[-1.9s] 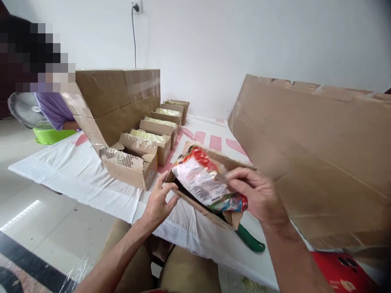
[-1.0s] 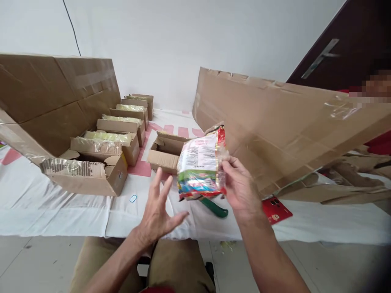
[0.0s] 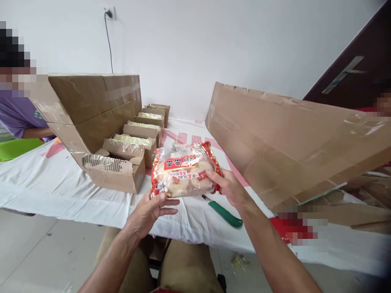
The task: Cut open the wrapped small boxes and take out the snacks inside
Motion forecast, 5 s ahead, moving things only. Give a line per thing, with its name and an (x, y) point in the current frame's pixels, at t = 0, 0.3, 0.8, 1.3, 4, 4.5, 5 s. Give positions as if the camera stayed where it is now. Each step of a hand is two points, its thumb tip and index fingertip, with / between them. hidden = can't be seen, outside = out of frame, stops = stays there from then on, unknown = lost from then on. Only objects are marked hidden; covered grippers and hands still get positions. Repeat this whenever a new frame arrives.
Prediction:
red rice cracker bag: (185, 170) (181, 187) (179, 152) (111, 153) (104, 187) (110, 184) (127, 165)
small blue-edged white sticker: (149, 199) (149, 199) (149, 199) (149, 199) (233, 194) stops
left hand: (164, 194)/(167, 187) (162, 191)/(164, 185) (148, 165)/(141, 149) (69, 176)/(64, 149) (104, 210)/(88, 196) (109, 203)/(90, 189) (128, 181)/(111, 168)
right hand: (203, 178)/(201, 184) (205, 188)/(198, 180) (198, 173)/(199, 165) (132, 188)/(136, 179) (230, 187)/(229, 194) (127, 204)/(138, 178) (142, 181)/(148, 162)

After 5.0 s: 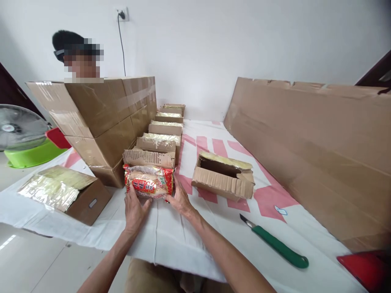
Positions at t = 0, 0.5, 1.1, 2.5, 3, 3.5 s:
small taped cardboard box: (224, 177) (224, 177) (224, 177) (219, 231) (138, 209) (139, 200)
left hand: (149, 197)/(130, 182) (150, 195)/(133, 180) (187, 206)/(182, 189) (176, 234)/(173, 224) (102, 217)/(106, 219) unknown

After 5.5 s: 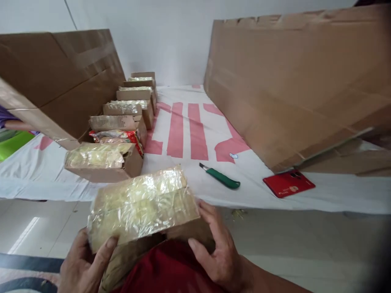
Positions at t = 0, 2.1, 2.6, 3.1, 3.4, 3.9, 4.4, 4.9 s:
small taped cardboard box: (104, 161) (104, 161) (104, 161) (104, 161) (104, 161) (116, 162) (117, 155) (112, 157)
small taped cardboard box: (147, 216) hidden hidden (170, 173) (182, 171) (190, 170) (187, 171) (185, 173)
small blue-edged white sticker: hidden (243, 165) (233, 157) stops
right hand: (194, 236)/(193, 203) (242, 168)/(237, 168) (237, 158)/(234, 163) (238, 161)/(231, 159) (231, 171)/(227, 168) (205, 191)/(208, 181) (194, 188)/(197, 187) (195, 189)/(199, 188)

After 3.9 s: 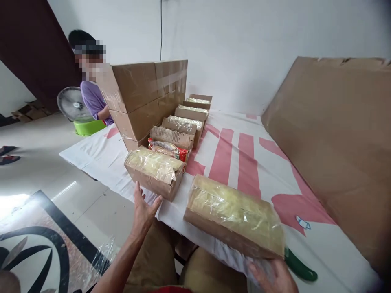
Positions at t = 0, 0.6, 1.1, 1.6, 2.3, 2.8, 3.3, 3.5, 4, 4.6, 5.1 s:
small taped cardboard box: (155, 172) (158, 165) (155, 166) (166, 154) (175, 145) stops
small taped cardboard box: (234, 217) (231, 217) (226, 218) (222, 216) (222, 212) (202, 204) stops
green utility knife: (299, 266) (299, 266) (299, 266) (299, 266) (299, 266) (271, 241) (293, 231) (276, 216) (204, 197) (276, 227) (266, 235)
left hand: (159, 193)/(137, 181) (169, 184)/(147, 172) (169, 185)/(147, 172) (178, 172)/(161, 158) (190, 195)/(187, 182) (172, 193)/(167, 177) (174, 195)/(170, 176) (174, 196)/(178, 182) (174, 196)/(178, 183) (173, 195)/(177, 184) (175, 196)/(169, 185)
right hand: (251, 257)/(254, 243) (236, 245)/(237, 242) (237, 247)/(239, 245) (237, 247)/(239, 242) (232, 244)/(235, 240) (265, 251)/(263, 234) (305, 241)/(293, 231) (283, 224)/(270, 209) (215, 202)/(217, 204) (289, 233)/(271, 229) (271, 242)/(266, 228)

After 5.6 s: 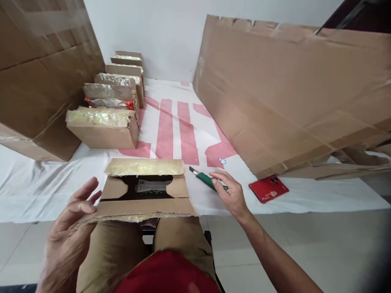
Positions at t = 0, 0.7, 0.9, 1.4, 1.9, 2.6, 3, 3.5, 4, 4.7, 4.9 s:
small taped cardboard box: (145, 192) (145, 191) (149, 192) (144, 193) (159, 177) (172, 142) stops
green and white drink carton: (151, 186) (151, 186) (151, 186) (140, 176) (168, 166) (160, 173) (103, 140) hidden hidden outside (66, 173)
left hand: (99, 210)/(92, 213) (104, 215)/(105, 220) (106, 215)/(105, 219) (105, 211)/(106, 216) (143, 184)/(135, 168) (156, 190)/(150, 151) (40, 145)/(74, 124) unknown
right hand: (215, 179)/(209, 176) (156, 183)/(147, 166) (156, 186)/(150, 180) (144, 185)/(143, 176) (163, 164)/(159, 148) (158, 186)/(141, 144) (144, 163)/(141, 112) unknown

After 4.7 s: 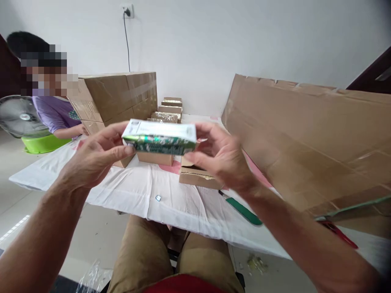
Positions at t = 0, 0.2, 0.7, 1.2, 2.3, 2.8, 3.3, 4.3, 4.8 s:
small taped cardboard box: (200, 173) (200, 173) (200, 173) (200, 173) (200, 173) (200, 173) (200, 173) (205, 162) (138, 167)
green and white drink carton: (160, 137) (143, 172) (152, 166) (151, 165) (151, 165) (151, 165) (151, 165) (151, 165) hidden
small blue-edged white sticker: (158, 198) (158, 198) (158, 198) (157, 195) hidden (256, 193) (259, 194) (251, 185) (251, 185)
left hand: (134, 147)/(139, 123) (128, 178)/(133, 165) (142, 169)/(144, 162) (141, 192)/(142, 183) unknown
right hand: (184, 153)/(185, 128) (160, 183)/(160, 166) (161, 173)/(161, 163) (160, 197)/(158, 195) (203, 217)/(198, 219) (260, 197)/(254, 197) (264, 195)/(254, 192) (219, 202)/(223, 186) (161, 198)/(161, 179)

